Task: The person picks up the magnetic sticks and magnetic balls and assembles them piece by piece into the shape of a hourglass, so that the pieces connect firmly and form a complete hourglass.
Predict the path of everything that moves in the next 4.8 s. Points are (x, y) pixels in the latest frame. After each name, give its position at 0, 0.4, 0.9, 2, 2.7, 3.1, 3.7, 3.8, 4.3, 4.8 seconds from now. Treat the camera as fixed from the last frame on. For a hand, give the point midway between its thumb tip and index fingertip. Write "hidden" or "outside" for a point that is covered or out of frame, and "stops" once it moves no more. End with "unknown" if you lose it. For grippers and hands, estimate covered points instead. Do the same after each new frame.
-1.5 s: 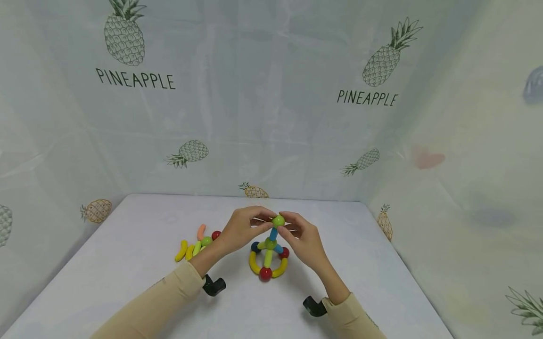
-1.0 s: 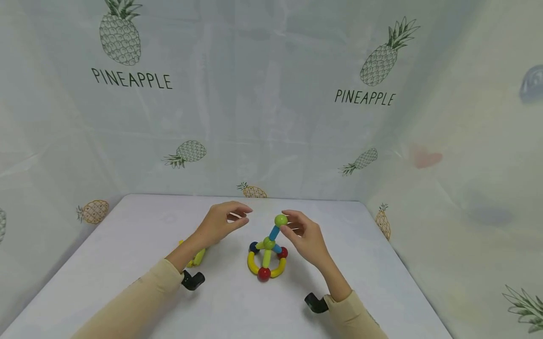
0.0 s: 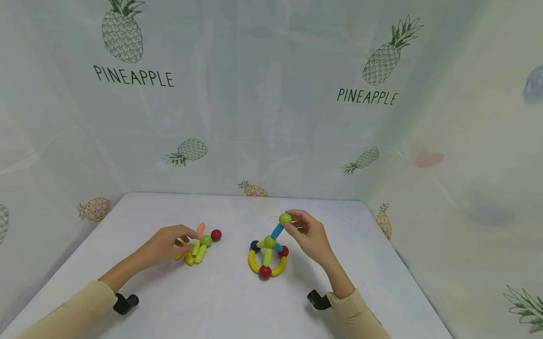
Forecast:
light green magnetic stick: (200, 254) (202, 253) (202, 252) (201, 258) (204, 258) (213, 245) (238, 228) (241, 227) (261, 226) (271, 227)
red magnetic ball: (216, 235) (216, 235) (216, 235) (219, 232) (224, 209) stops
left hand: (192, 248) (201, 257) (204, 259) (201, 260) (204, 262) (211, 249) (238, 231) (242, 230) (262, 228) (272, 230)

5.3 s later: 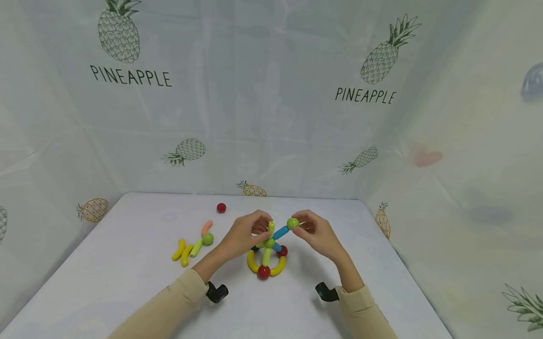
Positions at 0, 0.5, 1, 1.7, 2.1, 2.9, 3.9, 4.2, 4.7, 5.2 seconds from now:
red magnetic ball: (221, 208) (221, 208) (221, 208) (221, 208) (221, 208) (221, 206) (229, 208) (237, 207) (251, 210) (267, 213)
left hand: (273, 232) (272, 231) (272, 232) (251, 215) (229, 207) (223, 211) (231, 212) (238, 212) (253, 214) (269, 217)

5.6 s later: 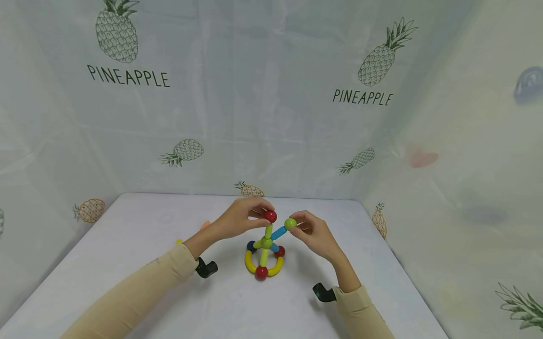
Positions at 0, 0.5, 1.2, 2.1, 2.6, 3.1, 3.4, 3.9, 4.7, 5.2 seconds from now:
left hand: (272, 220) (273, 223) (272, 223) (234, 225) (205, 237) (198, 235) (202, 229) (197, 235) (186, 258) (184, 265)

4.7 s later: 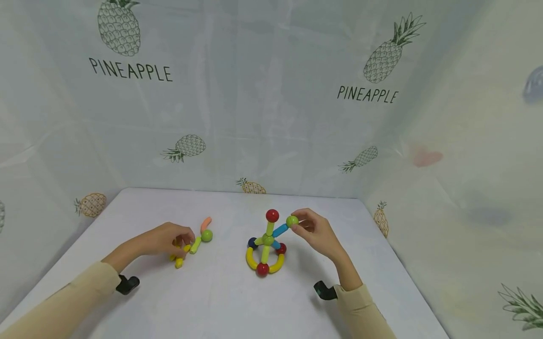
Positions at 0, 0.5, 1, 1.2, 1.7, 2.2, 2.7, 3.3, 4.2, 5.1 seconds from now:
red magnetic ball: (272, 216) (272, 216) (272, 216) (272, 216) (272, 216) (272, 216) (272, 216) (272, 216) (267, 216) (256, 218)
yellow curved magnetic stick: (181, 258) (180, 262) (181, 264) (182, 264) (198, 248) (226, 216) (250, 198) (264, 195) (266, 198) (262, 200)
left hand: (187, 254) (186, 261) (189, 264) (190, 264) (203, 245) (229, 213) (253, 193) (267, 189) (270, 196) (266, 200)

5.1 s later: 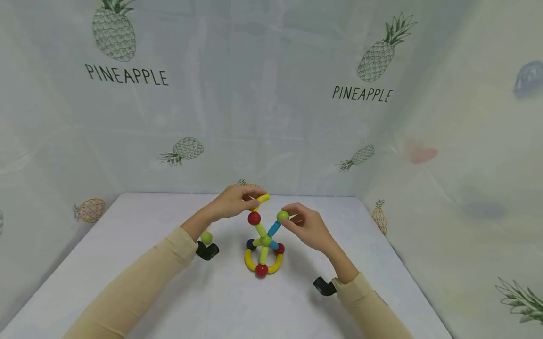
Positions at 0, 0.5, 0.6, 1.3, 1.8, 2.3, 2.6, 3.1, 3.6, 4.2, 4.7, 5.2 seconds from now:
yellow curved magnetic stick: (260, 201) (262, 205) (263, 206) (264, 209) (266, 209) (268, 208) (270, 208) (272, 208) (273, 209) stops
left hand: (264, 201) (266, 205) (266, 206) (266, 211) (263, 212) (260, 216) (262, 215) (263, 215) (264, 214) (242, 215) (214, 233) (198, 250)
right hand: (283, 219) (280, 216) (279, 216) (279, 215) (279, 216) (282, 217) (283, 218) (281, 208) (282, 210) (285, 211) stops

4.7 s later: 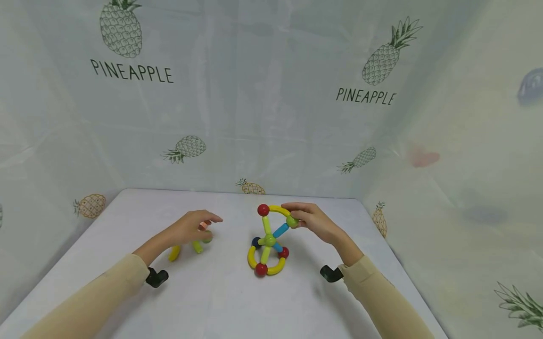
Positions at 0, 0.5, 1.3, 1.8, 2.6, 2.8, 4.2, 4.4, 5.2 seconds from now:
light green magnetic stick: (198, 247) (198, 247) (199, 249) (226, 231) (268, 226) (270, 227) stops
left hand: (216, 231) (200, 248) (201, 256) (228, 239) (269, 228) (272, 229) (274, 231) (265, 229) (214, 236)

